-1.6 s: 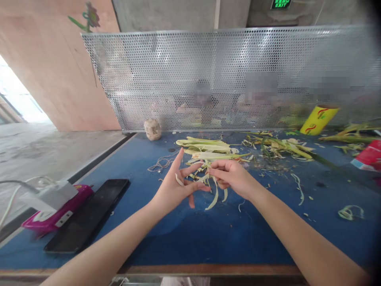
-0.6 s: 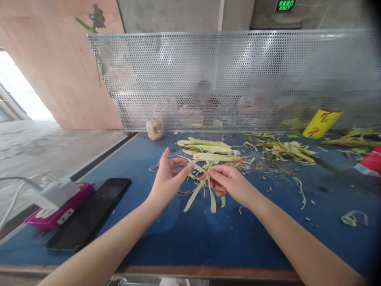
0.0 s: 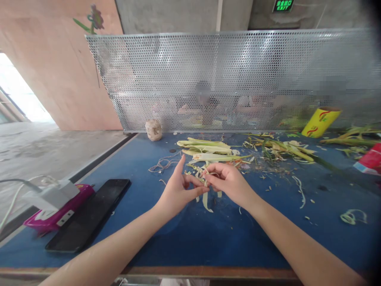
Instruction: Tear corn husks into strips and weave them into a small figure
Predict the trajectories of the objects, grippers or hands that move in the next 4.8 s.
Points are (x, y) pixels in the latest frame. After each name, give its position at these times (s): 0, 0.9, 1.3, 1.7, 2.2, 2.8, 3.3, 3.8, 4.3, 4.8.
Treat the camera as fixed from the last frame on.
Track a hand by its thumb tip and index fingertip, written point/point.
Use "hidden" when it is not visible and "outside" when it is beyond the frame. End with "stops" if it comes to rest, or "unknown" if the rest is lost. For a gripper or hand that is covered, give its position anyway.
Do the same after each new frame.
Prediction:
left hand: (209, 188)/(184, 156) (205, 182)/(189, 155) (204, 180)/(188, 151) (208, 182)/(189, 154) (210, 187)/(197, 158) (211, 187)/(196, 158) (207, 184)/(183, 147) (205, 184)/(187, 149) (209, 189)/(184, 147) (209, 190)/(192, 149)
right hand: (203, 175)/(204, 178) (205, 174)/(207, 176) (204, 176)/(204, 180) (203, 176)/(203, 177) (205, 179)/(206, 179) (204, 178)/(199, 177) (206, 177)/(200, 172) (206, 178)/(200, 174) (211, 175)/(205, 171) (211, 177)/(205, 173)

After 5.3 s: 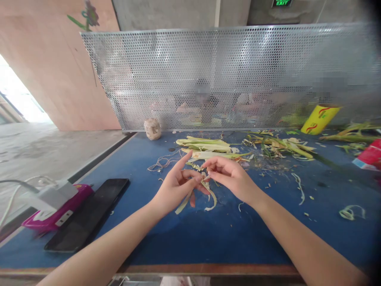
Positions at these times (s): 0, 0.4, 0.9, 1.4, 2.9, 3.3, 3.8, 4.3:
left hand: (204, 176)/(191, 151) (206, 180)/(193, 153) (203, 177)/(190, 150) (200, 176)/(200, 159) (202, 175)/(188, 150) (202, 174)/(187, 152) (199, 172)/(198, 164) (198, 169)/(193, 158)
right hand: (209, 173)/(203, 169) (209, 174)/(203, 169) (205, 172)/(200, 181) (209, 189)/(199, 190) (206, 182)/(201, 183) (206, 180)/(205, 187) (206, 181)/(203, 183) (206, 178)/(198, 177)

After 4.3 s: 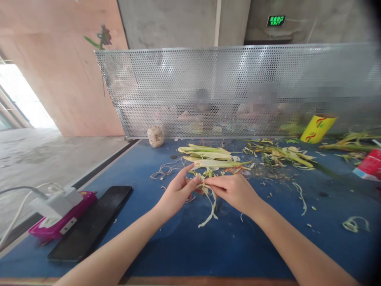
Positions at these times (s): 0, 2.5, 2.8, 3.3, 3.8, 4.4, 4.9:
knotted pale corn husk strips: (202, 182) (194, 178) (194, 179) (198, 179) (197, 181) (205, 184) (206, 186)
left hand: (202, 177)/(196, 165) (192, 173)/(182, 160) (194, 176)/(184, 161) (196, 177)/(184, 159) (198, 179)/(183, 157) (206, 194)/(191, 159) (206, 192)/(191, 162)
right hand: (209, 186)/(201, 185) (199, 221)/(185, 216) (199, 195)/(194, 196) (204, 172)/(205, 175) (200, 187)/(205, 191) (209, 180)/(209, 185) (210, 181)/(210, 182)

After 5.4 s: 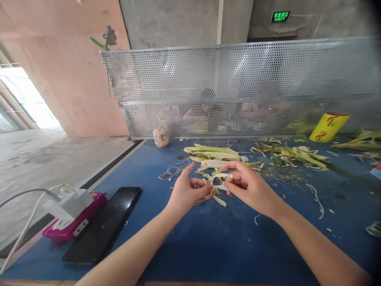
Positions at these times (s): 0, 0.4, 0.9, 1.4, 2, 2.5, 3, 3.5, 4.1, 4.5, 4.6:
knotted pale corn husk strips: (214, 185) (218, 197) (217, 195) (220, 197) (220, 193) (217, 195) (218, 196) (214, 190) (211, 184) (207, 181) (207, 181)
left hand: (215, 187)/(195, 165) (222, 201)/(199, 165) (219, 187)/(198, 164) (225, 196)/(194, 163) (222, 190)/(204, 165) (221, 189)/(207, 167) (220, 187)/(203, 166) (219, 190)/(202, 167) (210, 178)/(200, 166) (206, 174)/(196, 163) (207, 174)/(196, 163)
right hand: (224, 185)/(221, 173) (221, 195)/(212, 176) (229, 175)/(224, 167) (218, 181)/(218, 187) (225, 180)/(233, 195) (229, 185)/(238, 195) (226, 192)/(235, 200) (221, 196)/(229, 204) (213, 208)/(221, 214) (208, 192)/(207, 202) (208, 192)/(209, 203)

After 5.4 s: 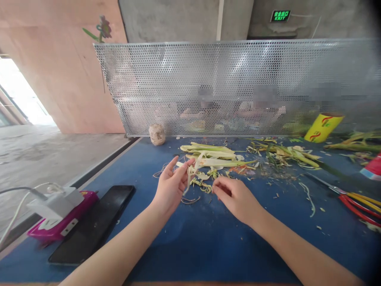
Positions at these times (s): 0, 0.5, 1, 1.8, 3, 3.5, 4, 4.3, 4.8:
knotted pale corn husk strips: (192, 168) (206, 182) (211, 188) (207, 184) (207, 180) (212, 181) (209, 183) (208, 183) (204, 181)
left hand: (187, 165)/(179, 156) (208, 179)/(193, 162) (214, 186)/(200, 164) (207, 178)/(189, 157) (205, 175)/(180, 151) (214, 186)/(187, 153) (213, 188)/(187, 155) (210, 186)/(189, 154) (204, 175)/(183, 152)
right hand: (214, 188)/(216, 196) (216, 173)/(218, 183) (225, 170)/(227, 174) (207, 186)/(203, 177) (208, 184)/(210, 190) (213, 178)/(212, 179) (211, 189)/(211, 177) (211, 189)/(211, 175) (211, 187)/(208, 183)

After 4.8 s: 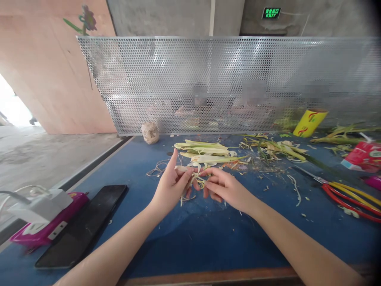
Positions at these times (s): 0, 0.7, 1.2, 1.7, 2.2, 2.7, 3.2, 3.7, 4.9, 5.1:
knotted pale corn husk strips: (197, 177) (201, 179) (204, 176) (207, 176) (201, 179) (201, 180) (203, 187) (198, 181) (200, 181) (202, 180)
left hand: (196, 171)/(176, 149) (201, 180)/(182, 151) (206, 184)/(184, 151) (211, 195)/(188, 153) (204, 181)/(179, 152) (207, 183)/(188, 154) (208, 189)/(189, 157) (202, 181)/(177, 149) (199, 174)/(177, 147) (199, 175)/(179, 150)
right hand: (204, 183)/(201, 179) (200, 179)/(197, 183) (203, 177)/(206, 181) (209, 171)/(211, 178) (202, 176)/(201, 183) (204, 177)/(203, 179) (205, 174)/(202, 174) (204, 180)/(201, 180) (201, 181)/(202, 189) (202, 178)/(202, 188)

